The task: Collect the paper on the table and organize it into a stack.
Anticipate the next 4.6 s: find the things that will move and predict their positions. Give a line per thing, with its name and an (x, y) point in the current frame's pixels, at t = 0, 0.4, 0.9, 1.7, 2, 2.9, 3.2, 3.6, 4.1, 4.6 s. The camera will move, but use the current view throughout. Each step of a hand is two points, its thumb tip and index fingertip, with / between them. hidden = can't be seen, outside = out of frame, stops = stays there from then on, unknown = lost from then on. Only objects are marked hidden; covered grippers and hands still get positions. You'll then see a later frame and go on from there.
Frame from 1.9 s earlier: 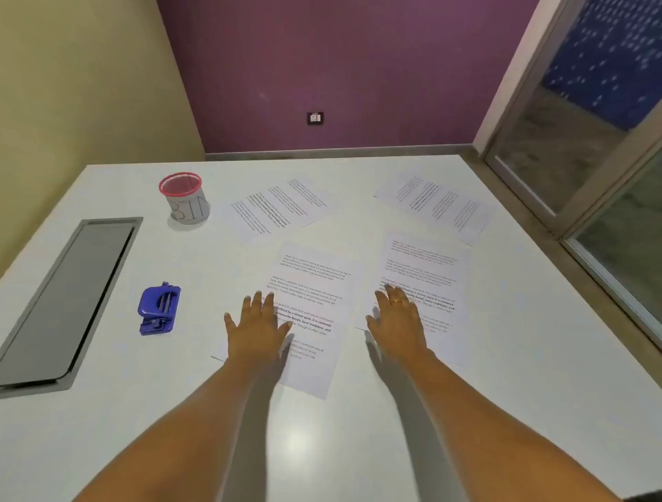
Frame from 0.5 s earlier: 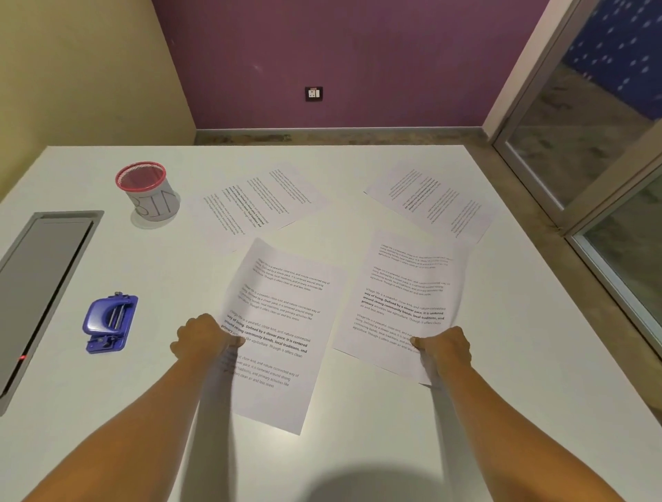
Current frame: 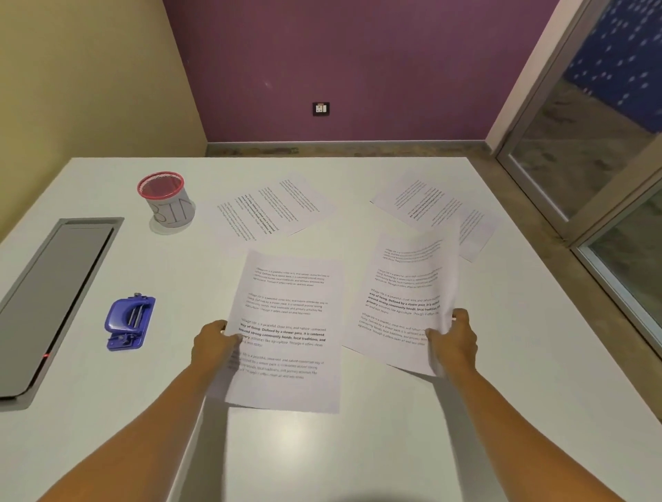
printed paper sheet: (287, 329) (285, 326) (304, 399) hidden hidden hidden hidden hidden hidden hidden
printed paper sheet: (405, 300) (390, 251) (308, 310) (309, 298) (317, 284) (327, 275) (318, 274) (317, 278) (304, 271) (315, 204)
printed paper sheet: (434, 207) (434, 207) (434, 207) (434, 207) (434, 207) (439, 134) (420, 137) (413, 144) (385, 178) (368, 186)
left hand: (238, 337)/(235, 333) (236, 338)/(240, 331) (251, 341)/(264, 340) (262, 317)/(267, 306) (274, 300)/(276, 291) (287, 293)/(291, 284) (281, 292)/(283, 284) (277, 295)/(281, 286) (288, 281)/(300, 280) (309, 272)/(310, 257)
right hand: (431, 330)/(451, 315) (414, 286)/(434, 270) (347, 332)/(359, 313) (395, 296)/(392, 293) (430, 259)/(426, 253) (436, 249)/(425, 247) (448, 246)/(437, 242) (435, 250)/(434, 249) (407, 262)/(401, 249) (386, 248)/(399, 239)

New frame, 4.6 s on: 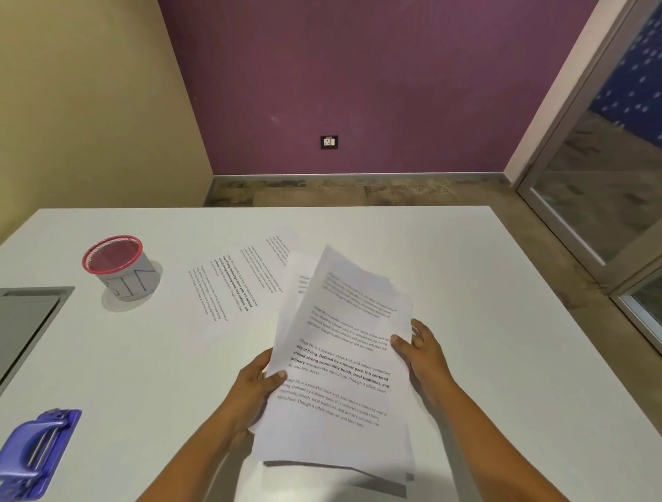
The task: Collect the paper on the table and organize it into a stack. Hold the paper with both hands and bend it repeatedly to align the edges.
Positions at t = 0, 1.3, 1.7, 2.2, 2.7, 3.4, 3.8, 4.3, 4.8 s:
printed paper sheet: (339, 357) (367, 355) (377, 358) (365, 378) (401, 377) hidden hidden hidden hidden
printed paper sheet: (238, 278) (246, 285) (233, 295) (297, 354) (298, 417) (281, 446) (278, 387) (284, 414) (285, 412)
left hand: (286, 377)/(291, 350) (220, 334)/(224, 324) (219, 343)/(224, 340) (306, 379)/(294, 383) (362, 456)/(335, 423) (218, 456)/(233, 423) (207, 424)/(211, 391) (223, 424)/(220, 406) (220, 420)/(217, 404)
right hand: (391, 338)/(408, 320) (407, 345)/(407, 334) (413, 349)/(413, 336) (392, 379)/(391, 363) (358, 435)/(353, 409) (381, 403)/(345, 413) (326, 420)/(336, 398) (327, 430)/(339, 411) (332, 416)/(342, 401)

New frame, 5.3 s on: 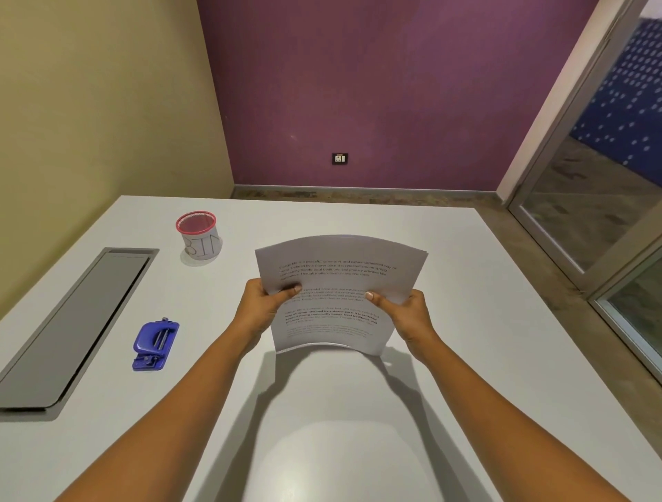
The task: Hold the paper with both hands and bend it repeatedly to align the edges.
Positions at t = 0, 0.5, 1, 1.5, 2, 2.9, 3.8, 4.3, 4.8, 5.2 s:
printed paper sheet: (335, 294) (334, 292) (334, 299) (304, 266) (314, 262) (329, 311) (333, 305) (337, 306) (321, 299) (331, 282)
left hand: (301, 286)/(301, 275) (299, 293)/(299, 281) (301, 296)/(302, 286) (274, 280)/(271, 270) (266, 284)/(265, 271) (268, 308)/(266, 297) (269, 303)/(269, 294) (275, 301)/(278, 292) (267, 298)/(269, 289) (278, 304)/(275, 290)
right hand: (365, 291)/(372, 283) (363, 291)/(373, 281) (364, 297)/(371, 288) (375, 319)/(400, 308) (381, 303)/(380, 293) (392, 307)/(395, 299) (396, 301)/(400, 294) (398, 304)/(402, 298) (389, 320)/(402, 319) (364, 314)/(361, 308)

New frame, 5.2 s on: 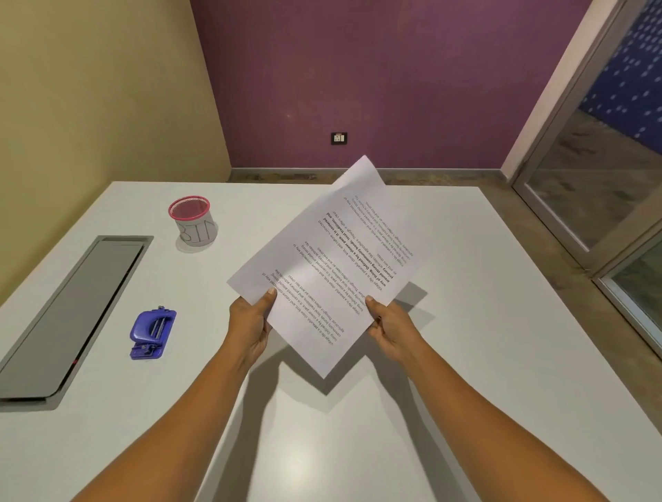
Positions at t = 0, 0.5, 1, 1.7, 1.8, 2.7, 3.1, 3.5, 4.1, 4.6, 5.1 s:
printed paper sheet: (329, 267) (335, 249) (325, 276) (327, 275) (327, 276) (300, 236) (320, 252) (320, 290) (321, 292) (318, 300) (308, 294)
left hand: (274, 291)/(271, 277) (282, 283)/(280, 265) (285, 288)/(286, 276) (289, 284)/(288, 270) (291, 281)/(289, 270) (265, 266)/(262, 260) (239, 278)/(234, 263) (254, 299)/(249, 282) (257, 298)/(254, 284) (258, 292)/(257, 286) (260, 313)/(255, 316)
right hand: (363, 299)/(360, 293) (377, 274)/(376, 263) (370, 286)/(366, 275) (369, 280)/(369, 268) (368, 281)/(369, 269) (364, 298)/(364, 294) (395, 278)/(395, 271) (394, 286)/(391, 278) (391, 285)/(392, 276) (396, 291)/(408, 278) (348, 330)/(348, 343)

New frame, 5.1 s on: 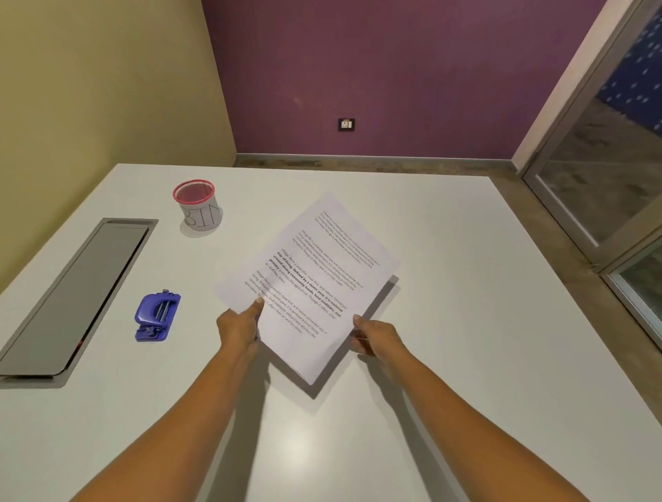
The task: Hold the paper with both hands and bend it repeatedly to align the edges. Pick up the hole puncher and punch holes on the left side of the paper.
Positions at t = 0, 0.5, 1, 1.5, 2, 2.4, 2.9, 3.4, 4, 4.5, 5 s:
printed paper sheet: (312, 282) (315, 290) (318, 305) (312, 307) (315, 306) (331, 298) (331, 301) (331, 311) (321, 298) (316, 300) (318, 304)
blue hole puncher: (156, 316) (156, 316) (156, 316) (153, 310) (174, 311) (225, 299) (242, 294) (244, 301) (246, 298) (249, 299) (260, 301)
left hand: (264, 299)/(259, 302) (265, 310)/(255, 321) (149, 304)/(158, 300) (156, 306)/(141, 318) (179, 299)/(169, 303) (219, 293)/(226, 300) (232, 289)/(240, 291) (239, 294)/(243, 298) (240, 291)/(244, 294) (243, 293)/(248, 298) (257, 295)/(261, 301)
right hand: (352, 318)/(351, 332) (360, 313)/(355, 318) (365, 319)/(363, 323) (359, 319)/(356, 325) (361, 318)/(357, 323) (378, 312)/(371, 312) (371, 302)/(362, 300) (380, 311)/(379, 304) (372, 305)/(363, 297) (366, 305)/(358, 298) (366, 310)/(359, 303)

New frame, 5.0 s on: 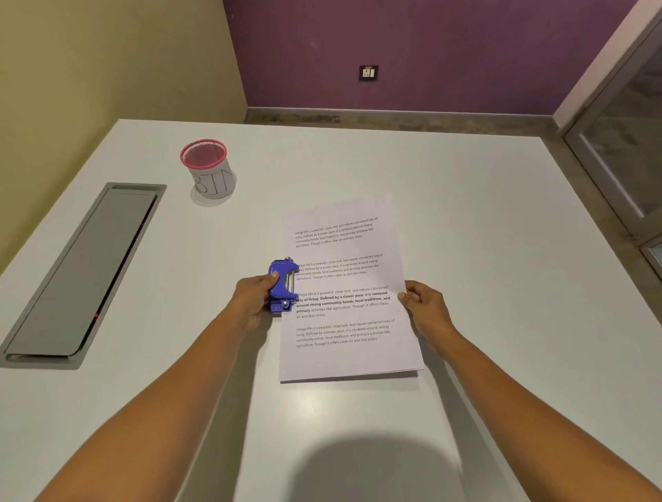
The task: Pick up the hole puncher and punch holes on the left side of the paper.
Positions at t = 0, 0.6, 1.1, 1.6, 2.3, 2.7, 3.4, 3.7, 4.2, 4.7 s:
printed paper sheet: (345, 288) (348, 293) (347, 297) (346, 298) stops
blue hole puncher: (282, 286) (290, 286) (293, 284) (289, 287) (289, 287) (289, 287) (292, 291) (294, 289) stops
left hand: (277, 275)/(282, 281) (283, 273)/(285, 285) (300, 294)/(288, 258) (282, 297)/(290, 263) (283, 294)/(290, 264) (286, 294)/(291, 260) (294, 250)/(289, 248) (296, 259)/(295, 258) stops
right hand: (399, 296)/(391, 287) (400, 304)/(392, 295) (393, 302)/(392, 296) (403, 301)/(399, 290) (403, 303)/(401, 292) (402, 301)/(401, 292) (400, 292)/(403, 282) (374, 287)/(379, 267) (344, 290)/(359, 264) (344, 291)/(359, 266)

